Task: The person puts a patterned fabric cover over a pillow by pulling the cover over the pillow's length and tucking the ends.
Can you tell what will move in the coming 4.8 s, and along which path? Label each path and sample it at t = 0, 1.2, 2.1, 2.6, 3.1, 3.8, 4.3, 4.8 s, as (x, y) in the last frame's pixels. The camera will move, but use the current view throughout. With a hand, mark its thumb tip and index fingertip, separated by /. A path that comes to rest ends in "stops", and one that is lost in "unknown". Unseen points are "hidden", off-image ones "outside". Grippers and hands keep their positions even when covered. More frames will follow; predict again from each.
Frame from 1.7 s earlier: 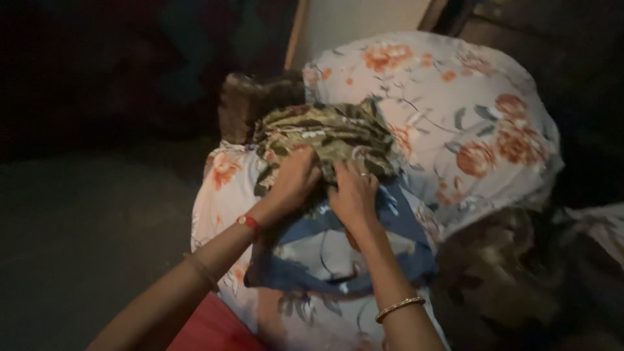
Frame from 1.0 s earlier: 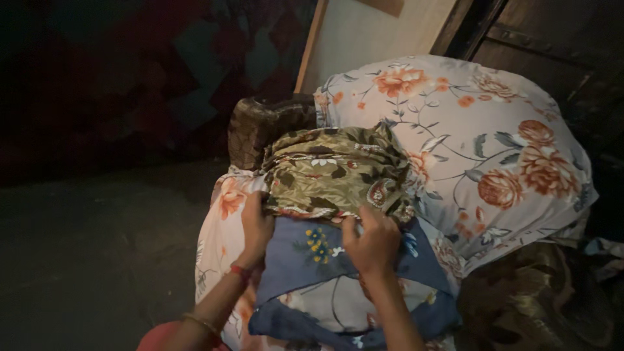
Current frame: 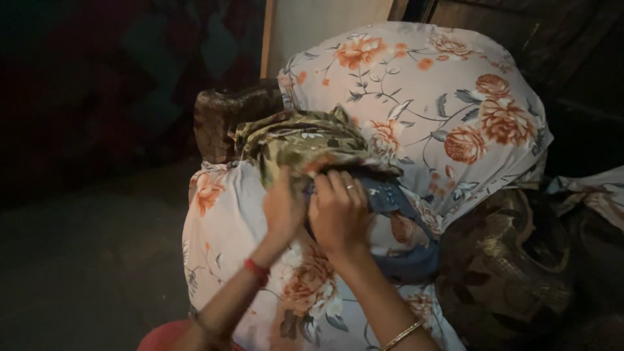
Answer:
olive green paisley pillow cover: (307, 144) (310, 175) (295, 167) (309, 157) (314, 170) (324, 167) (315, 170) (314, 176)
blue floral pillow: (375, 222) (377, 247) (324, 247) stops
left hand: (294, 191)/(289, 174) (347, 212)/(340, 204) (360, 188)/(364, 182) (367, 213)/(350, 180) (372, 199)/(372, 195) (306, 160)/(301, 152) (307, 170)/(300, 162) (310, 174)/(305, 171)
right hand: (320, 192)/(320, 182) (318, 267)/(330, 229) (382, 181)/(369, 169) (390, 174)/(385, 171) (397, 185)/(390, 190) (383, 169)/(387, 171) (366, 162)/(366, 160) (340, 161)/(337, 154)

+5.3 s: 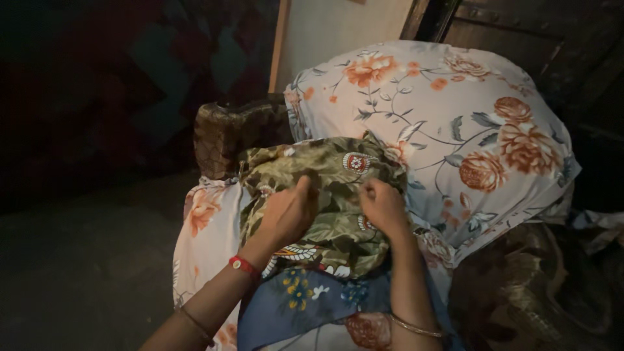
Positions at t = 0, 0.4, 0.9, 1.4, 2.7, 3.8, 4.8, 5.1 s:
olive green paisley pillow cover: (324, 203) (319, 205) (321, 203) (318, 206) (318, 218) (309, 215) (318, 196) (343, 137)
blue floral pillow: (327, 302) (327, 302) (327, 302) (327, 302) (327, 302) (327, 302) (350, 291) (364, 265)
left hand: (311, 202)/(305, 191) (277, 189)/(271, 184) (280, 193)/(277, 191) (268, 190)/(261, 185) (253, 194)/(240, 190) (254, 210)/(261, 220) (277, 173)/(261, 150) (283, 121)/(259, 85)
right hand: (358, 188)/(364, 189) (362, 186)/(365, 185) (367, 186)/(367, 185) (359, 180)/(365, 187) (299, 173)/(300, 173) (294, 178)/(306, 182) (388, 148)/(399, 168) (435, 95)/(456, 110)

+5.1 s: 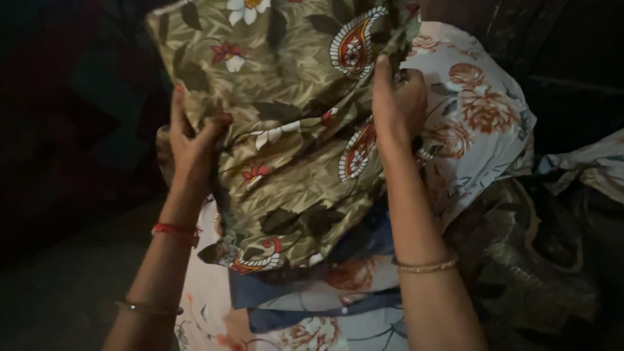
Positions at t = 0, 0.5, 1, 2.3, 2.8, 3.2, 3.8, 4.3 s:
olive green paisley pillow cover: (293, 127) (282, 187) (285, 168) (279, 180) (270, 172) (260, 166) (277, 173) (279, 172)
blue floral pillow: (327, 273) (324, 299) (348, 279) (325, 273) (320, 271) (322, 264) stops
left hand: (220, 123)/(185, 88) (222, 201)/(222, 187) (200, 184)/(223, 182) (346, 151)/(334, 151) (320, 158)/(314, 157) (282, 159)/(286, 163) (243, 59)/(238, 51) (253, 49)/(252, 51)
right hand: (381, 60)/(408, 73) (373, 161)/(366, 172) (392, 132)/(390, 136) (355, 142)/(347, 145) (335, 133)/(328, 124) (310, 142)/(307, 138) (332, 118)/(326, 130) (318, 118)/(313, 124)

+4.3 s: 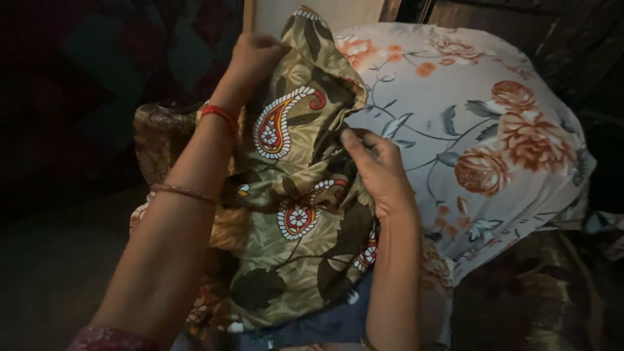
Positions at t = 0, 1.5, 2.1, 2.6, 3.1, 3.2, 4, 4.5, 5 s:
olive green paisley pillow cover: (293, 185) (276, 189) (267, 195) (265, 200) (283, 198) (283, 197) (289, 194) (292, 188) (297, 184)
blue floral pillow: (331, 324) (349, 327) (315, 337) (305, 323) (322, 322) (326, 323) (331, 320) (364, 305) (348, 298)
left hand: (284, 48)/(283, 49) (249, 55)/(243, 47) (233, 39)/(256, 56) (206, 57)/(227, 81) (237, 51)/(232, 91) (225, 40)/(236, 66) (239, 118)/(223, 122) (205, 109)/(233, 123) (198, 84)/(216, 80)
right hand: (346, 134)/(339, 138) (334, 161)/(336, 167) (334, 141)/(328, 140) (311, 119)/(310, 128) (353, 151)/(349, 155) (361, 161)/(359, 158) (369, 174)/(370, 158) (369, 167)/(371, 156) (416, 84)/(414, 78)

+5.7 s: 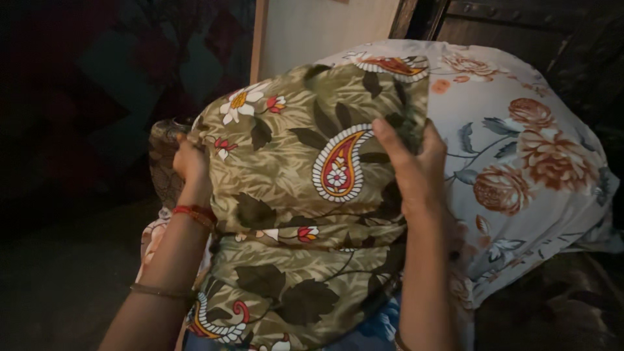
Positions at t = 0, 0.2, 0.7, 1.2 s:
olive green paisley pillow cover: (307, 200) (308, 203) (314, 211) (309, 214)
blue floral pillow: (371, 331) (371, 332) (360, 337) (314, 329)
left hand: (182, 133)/(199, 142) (186, 128)/(203, 130) (218, 126)/(220, 132) (262, 187)/(227, 172)
right hand: (378, 124)/(400, 106) (379, 131)/(399, 115) (385, 188)/(397, 163) (335, 219)/(352, 159)

